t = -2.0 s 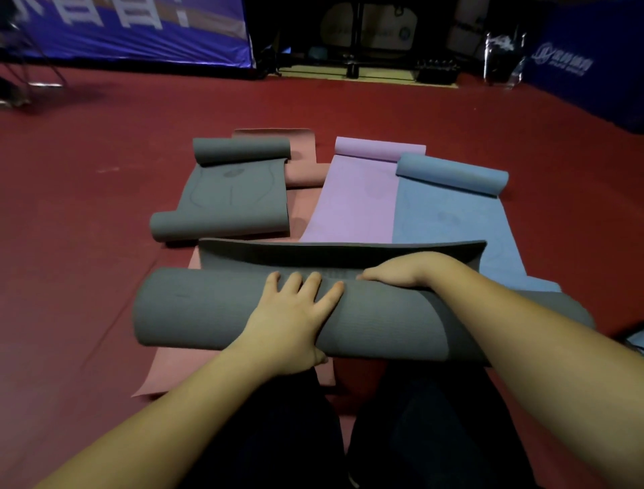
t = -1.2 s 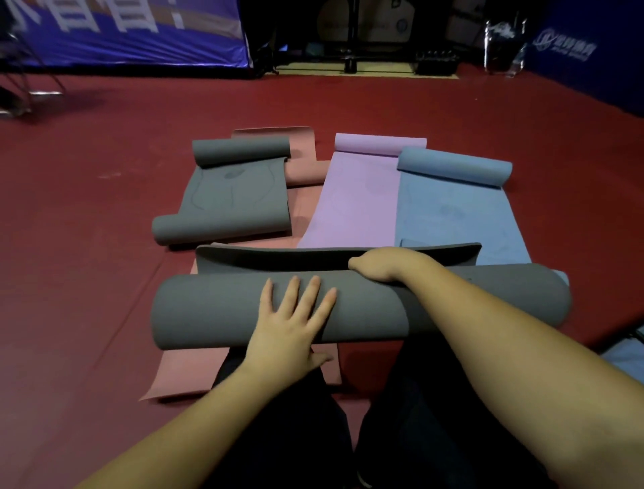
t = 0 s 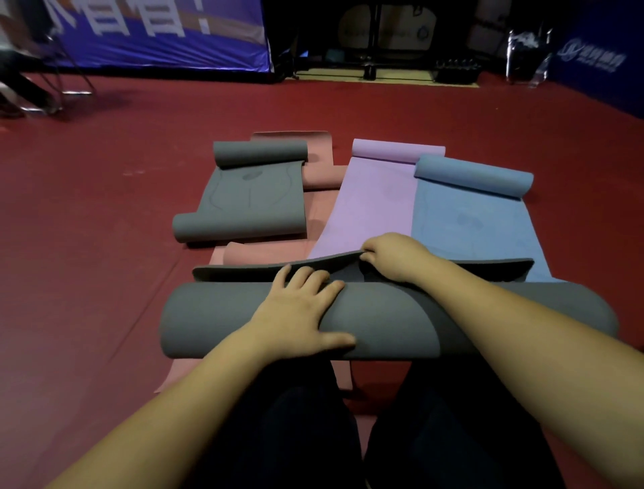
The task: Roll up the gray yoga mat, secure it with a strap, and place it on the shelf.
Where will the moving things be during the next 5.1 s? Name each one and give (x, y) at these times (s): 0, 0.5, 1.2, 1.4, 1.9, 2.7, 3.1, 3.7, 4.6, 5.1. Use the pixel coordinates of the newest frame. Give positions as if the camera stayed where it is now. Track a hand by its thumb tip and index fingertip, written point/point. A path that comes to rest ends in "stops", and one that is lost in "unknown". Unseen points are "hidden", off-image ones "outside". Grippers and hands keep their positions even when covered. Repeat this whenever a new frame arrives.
gray yoga mat: (382, 318) (379, 304) (372, 285) (356, 216) (436, 251) (424, 301) (418, 298) (416, 299) (535, 336) (607, 401)
black elastic strap: hidden hidden hidden hidden hidden hidden hidden hidden (635, 467) outside
left hand: (350, 337)/(339, 276) (341, 257)/(320, 273) (316, 300)/(330, 287) (337, 226)/(353, 219) (402, 199)/(425, 202) (410, 229)/(422, 233) (406, 230)/(410, 231) (438, 250)/(426, 238) (593, 300)/(593, 279) outside
right hand: (363, 255)/(363, 257) (350, 265)/(361, 271) (355, 239)/(372, 249) (405, 192)/(403, 209) (489, 212)/(455, 219) (453, 231)/(440, 229) (445, 226)/(432, 235) (463, 234)/(450, 242) (626, 308)/(593, 306) outside

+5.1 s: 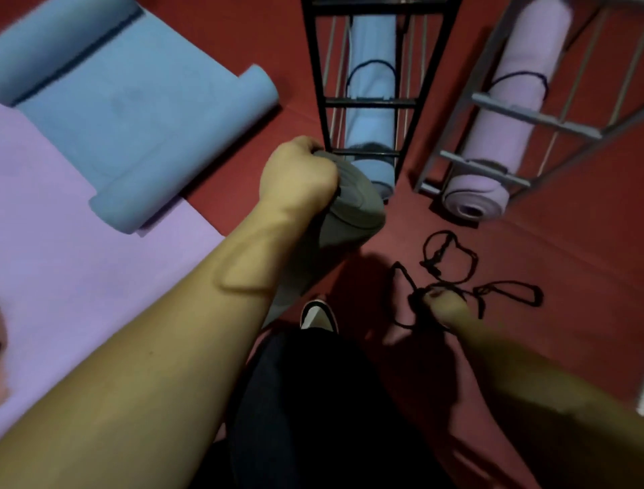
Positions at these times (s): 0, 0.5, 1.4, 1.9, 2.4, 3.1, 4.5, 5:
gray yoga mat: (320, 247) (335, 249) (98, 438) outside outside outside (71, 398) (63, 400)
black elastic strap: (404, 295) (415, 299) (64, 307) hidden hidden outside outside (17, 488)
left hand: (331, 179)/(332, 151) (349, 182)/(354, 162) (73, 365)/(47, 280) outside outside outside outside outside
right hand: (425, 293)/(424, 298) (398, 328)/(401, 323) (178, 204)/(174, 199) outside outside outside (69, 322)/(96, 326) (56, 299)/(60, 316)

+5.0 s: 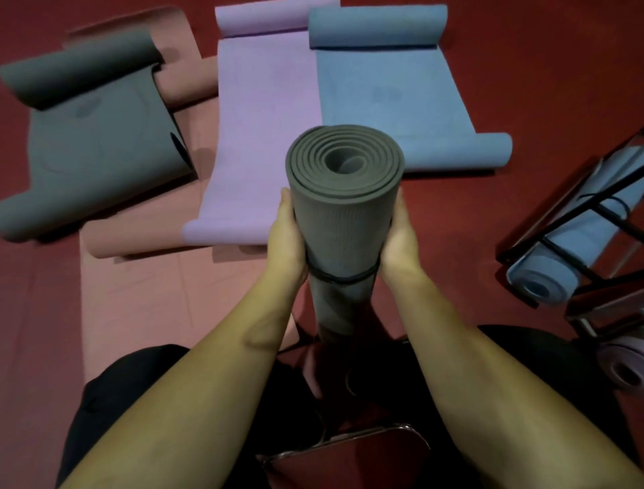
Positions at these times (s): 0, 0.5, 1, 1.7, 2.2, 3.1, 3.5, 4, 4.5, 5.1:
gray yoga mat: (342, 252) (345, 235) (348, 230) (354, 226) (392, 177) (634, 308) (597, 295) outside outside outside
black elastic strap: (342, 279) (345, 273) (351, 277) (353, 279) (386, 186) outside outside outside outside outside
left hand: (292, 192)/(312, 196) (297, 207)/(320, 213) (305, 239)/(317, 246) (299, 252)/(330, 256) (337, 188)/(346, 190) (591, 277)/(554, 243) (578, 288)/(564, 278) (627, 342)/(610, 324) (615, 337)/(601, 316) (625, 356)/(581, 325)
right hand: (388, 196)/(366, 205) (388, 213)/(365, 216) (382, 229)/(365, 235) (385, 255)/(362, 273) (423, 213)/(381, 218) (588, 259)/(524, 273) (593, 276)/(539, 289) (629, 337)/(573, 345) (609, 320)/(546, 330) outside

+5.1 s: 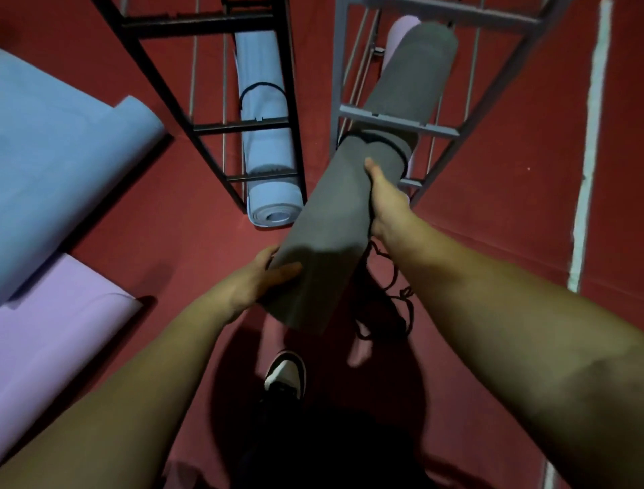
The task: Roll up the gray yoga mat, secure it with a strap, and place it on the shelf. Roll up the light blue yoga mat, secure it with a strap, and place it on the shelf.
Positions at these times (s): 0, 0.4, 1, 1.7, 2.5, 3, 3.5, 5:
gray yoga mat: (362, 166) (371, 150) (393, 101) (406, 76) (373, 126) stops
black elastic strap: (380, 139) (375, 124) (403, 59) (414, 29) (384, 38) stops
light blue yoga mat: (45, 156) (45, 156) (45, 156) (45, 156) (45, 156) (45, 156) outside outside
left hand: (310, 263)/(292, 243) (360, 250)/(329, 232) (374, 186)/(341, 190) (375, 146)/(359, 154) outside outside outside outside
right hand: (362, 151)/(369, 184) (369, 225)/(371, 229) (383, 191)/(386, 191) (400, 131)/(409, 156) outside/(14, 386) outside (40, 261)/(27, 238) outside

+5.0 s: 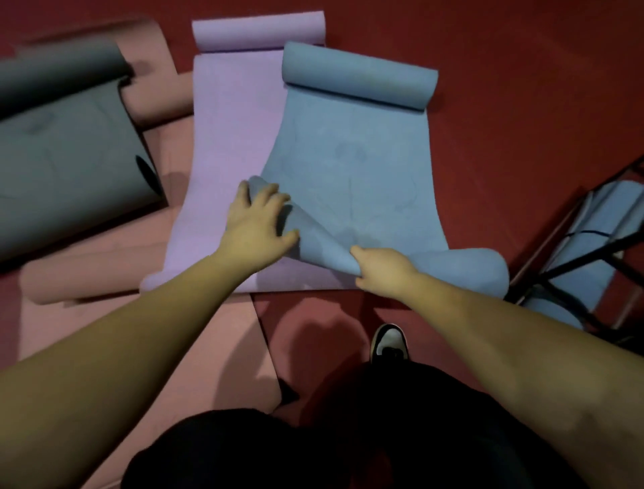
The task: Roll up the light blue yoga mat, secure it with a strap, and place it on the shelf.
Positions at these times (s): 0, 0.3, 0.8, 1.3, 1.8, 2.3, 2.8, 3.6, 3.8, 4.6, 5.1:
light blue yoga mat: (357, 181) (355, 178) (374, 223) (421, 316) (402, 411) (395, 381) (383, 355) (397, 383) (403, 385) (391, 355) (394, 363)
left hand: (294, 235)/(281, 204) (308, 310)/(302, 262) (268, 309)/(276, 305) (221, 434)/(194, 406) outside/(208, 454) (281, 477)/(245, 453) (261, 448)/(243, 442) (274, 459)/(250, 447) (272, 468)/(246, 460) (266, 427)/(240, 429) (272, 420)/(253, 429)
right hand: (359, 276)/(359, 260) (359, 303)/(351, 280) (414, 349)/(416, 286) (459, 466)/(505, 390) outside/(525, 450) outside (427, 478)/(426, 462) outside outside (522, 456)/outside outside

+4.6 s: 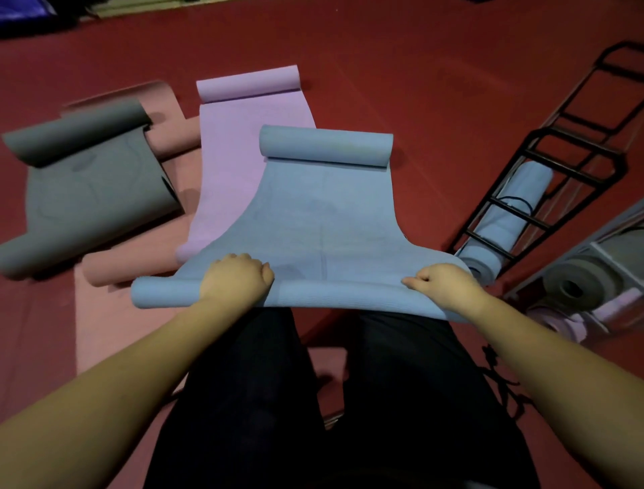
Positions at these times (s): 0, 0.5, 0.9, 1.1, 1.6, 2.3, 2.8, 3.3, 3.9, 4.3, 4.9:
left hand: (263, 263)/(249, 273) (266, 266)/(256, 274) (268, 247)/(251, 269) (272, 265)/(248, 288) (271, 240)/(256, 261) (268, 256)/(254, 261) (276, 267)/(251, 286) (272, 245)/(260, 264) (273, 264)/(250, 279) (274, 237)/(256, 259) (270, 249)/(265, 260)
right hand: (405, 278)/(430, 292) (412, 276)/(430, 297) (413, 264)/(430, 292) (411, 261)/(421, 284) (400, 261)/(415, 275) (396, 266)/(399, 271) (394, 263)/(396, 271) (401, 260)/(415, 276) (398, 247)/(416, 270) (405, 250)/(423, 271) (396, 263)/(418, 282)

